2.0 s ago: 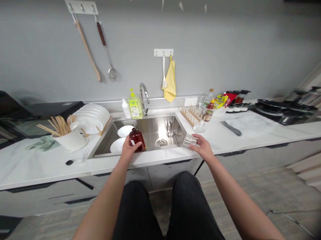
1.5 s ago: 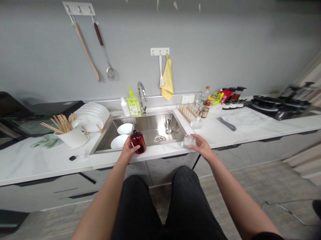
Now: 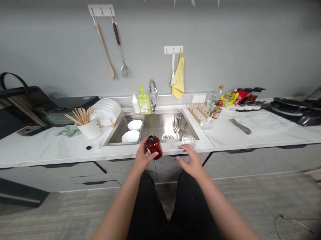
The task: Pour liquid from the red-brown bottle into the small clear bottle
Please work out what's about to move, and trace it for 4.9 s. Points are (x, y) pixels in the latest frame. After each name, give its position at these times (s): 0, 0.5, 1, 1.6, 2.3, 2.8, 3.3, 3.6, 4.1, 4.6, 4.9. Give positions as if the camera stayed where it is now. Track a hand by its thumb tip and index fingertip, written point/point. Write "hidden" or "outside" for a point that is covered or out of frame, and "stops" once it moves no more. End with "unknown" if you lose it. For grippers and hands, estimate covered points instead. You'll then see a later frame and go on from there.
red-brown bottle: (154, 147) (163, 132) (163, 133) (164, 133) (166, 134) (165, 135) (165, 135) (166, 135) (165, 136) stops
black bottle cap: (89, 147) (89, 147) (83, 146) (151, 124) (163, 124) (164, 127) stops
left hand: (158, 152)/(151, 139) (111, 141)/(107, 137) (91, 145)/(86, 144) (154, 125)/(152, 122) (163, 125)/(161, 123) (166, 126)/(163, 126) (165, 126)/(165, 125) (165, 124)/(164, 122) (164, 125)/(163, 123) (162, 127)/(163, 126) (152, 130)/(152, 131)
right hand: (177, 157)/(178, 146) (159, 142)/(164, 128) (159, 143)/(163, 130) (160, 142)/(164, 129) (160, 143)/(163, 130) (159, 144)/(163, 130) (159, 145)/(163, 130) (159, 145)/(163, 130) (159, 146)/(162, 131) stops

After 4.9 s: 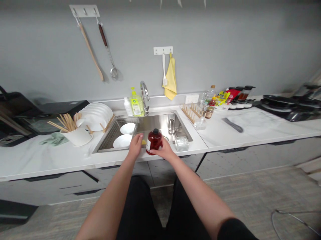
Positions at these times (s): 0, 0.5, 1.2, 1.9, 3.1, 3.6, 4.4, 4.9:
red-brown bottle: (154, 142) (212, 129) (215, 127) (217, 125) stops
small clear bottle: (182, 143) (182, 143) (182, 143) (181, 143) (170, 144) stops
black bottle cap: (155, 131) (219, 122) (220, 119) stops
white pump top with tube: (87, 153) (87, 153) (87, 153) (87, 153) (85, 154) (150, 137) (170, 138) (171, 139)
left hand: (143, 134)/(144, 135) (147, 137)/(146, 139) (145, 137)/(145, 138) (145, 138)/(145, 138) (91, 154)/(83, 152) (152, 138)/(151, 135) (171, 141)/(174, 141) (170, 143)/(172, 141)
right hand: (148, 152)/(153, 135) (203, 136)/(215, 126) unknown

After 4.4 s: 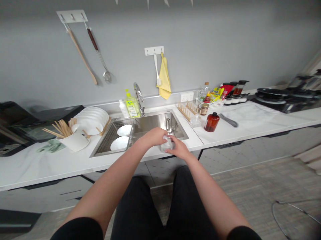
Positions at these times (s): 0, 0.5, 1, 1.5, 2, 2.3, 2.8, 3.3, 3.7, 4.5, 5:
small clear bottle: (167, 145) (167, 145) (167, 145) (167, 145) (167, 145) (166, 145) (165, 145) (164, 145) (166, 144) (187, 138) (195, 128)
white pump top with tube: (165, 137) (166, 139) (166, 138) (166, 138) (166, 138) (165, 138) (164, 138) (164, 139) (167, 137) (193, 134) (200, 123)
left hand: (166, 140)/(169, 140) (165, 142)/(167, 140) (166, 142)/(169, 139) (165, 143)/(167, 138) (164, 142)/(170, 132) (164, 144)/(169, 132) (166, 142)/(166, 134) (166, 143)/(166, 134) (151, 141)/(151, 136) (142, 140)/(143, 141) (142, 141)/(142, 141)
right hand: (166, 152)/(167, 137) (165, 152)/(167, 137) (165, 152)/(167, 136) (165, 152)/(167, 137) (165, 152)/(167, 137) (165, 152)/(167, 137) (165, 152)/(166, 137) (165, 152)/(166, 137) (169, 150)/(170, 135) (189, 141)/(198, 133) (196, 129)/(203, 125)

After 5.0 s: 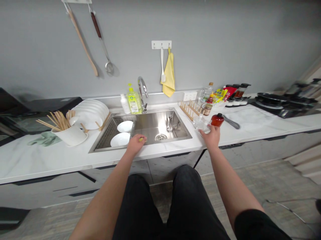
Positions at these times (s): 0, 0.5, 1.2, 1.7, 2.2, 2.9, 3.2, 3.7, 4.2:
red-brown bottle: (217, 121) (217, 121) (217, 121) (217, 121) (217, 121) (223, 125) (199, 133) (166, 141) (166, 140)
black bottle cap: (220, 115) (220, 115) (220, 115) (220, 115) (220, 115) (230, 118) (204, 127) (166, 133) (165, 132)
left hand: (145, 138)/(145, 139) (145, 138)/(145, 139) (144, 137)/(144, 138) (144, 137)/(144, 139) (144, 137)/(144, 139) (144, 137)/(144, 138) (144, 138)/(144, 138) (144, 137)/(144, 139) (164, 132)/(167, 129)
right hand: (200, 129)/(208, 125) (201, 130)/(209, 124) (172, 138)/(178, 141) (172, 137)/(179, 140) (211, 131)/(216, 134) (214, 131)/(226, 124) (192, 141)/(202, 130) (165, 153)/(164, 135) (163, 152)/(163, 135)

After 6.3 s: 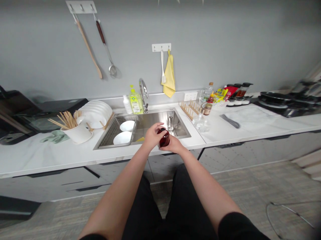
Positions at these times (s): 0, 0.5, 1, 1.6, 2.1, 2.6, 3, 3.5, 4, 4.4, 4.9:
small clear bottle: (202, 127) (202, 127) (202, 127) (202, 127) (202, 127) (202, 127) (202, 127) (202, 127) (202, 127) (183, 155) (160, 185)
black bottle cap: (161, 130) (140, 130) (87, 143) (83, 151) (89, 150) stops
white pump top with tube: (205, 122) (205, 122) (205, 122) (205, 122) (205, 122) (205, 122) (205, 122) (205, 122) (207, 123) (187, 147) (160, 169)
left hand: (166, 132)/(164, 125) (145, 129)/(141, 129) (91, 143)/(89, 142) (91, 148)/(88, 149) (92, 148)/(86, 147) (148, 138)/(148, 134) (149, 140)/(149, 138) (149, 139)/(148, 138) (149, 139)/(148, 138) (147, 141)/(148, 138) (166, 172)/(163, 166)

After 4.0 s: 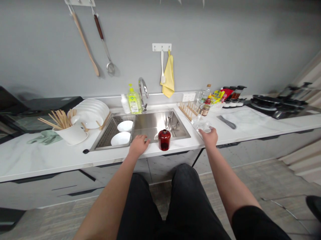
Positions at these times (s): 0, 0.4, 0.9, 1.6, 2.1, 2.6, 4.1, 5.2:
small clear bottle: (204, 127) (188, 154) (168, 182) (171, 181) (171, 181) (172, 181) (168, 183) (168, 183)
white pump top with tube: (207, 123) (191, 147) (167, 171) (169, 171) (170, 176) (171, 173) (162, 174) (163, 174)
left hand: (149, 139)/(148, 138) (148, 142)/(149, 138) (172, 174)/(167, 167) (170, 172)/(163, 153) (175, 180)/(165, 154) (172, 175)/(165, 154) (164, 173)/(164, 162) (164, 171)/(165, 161)
right hand: (199, 129)/(208, 128) (184, 159)/(188, 147) (165, 190)/(167, 164) (166, 189)/(168, 163) (167, 193)/(168, 165) (168, 191)/(170, 164) (163, 194)/(167, 167) (164, 192)/(167, 167)

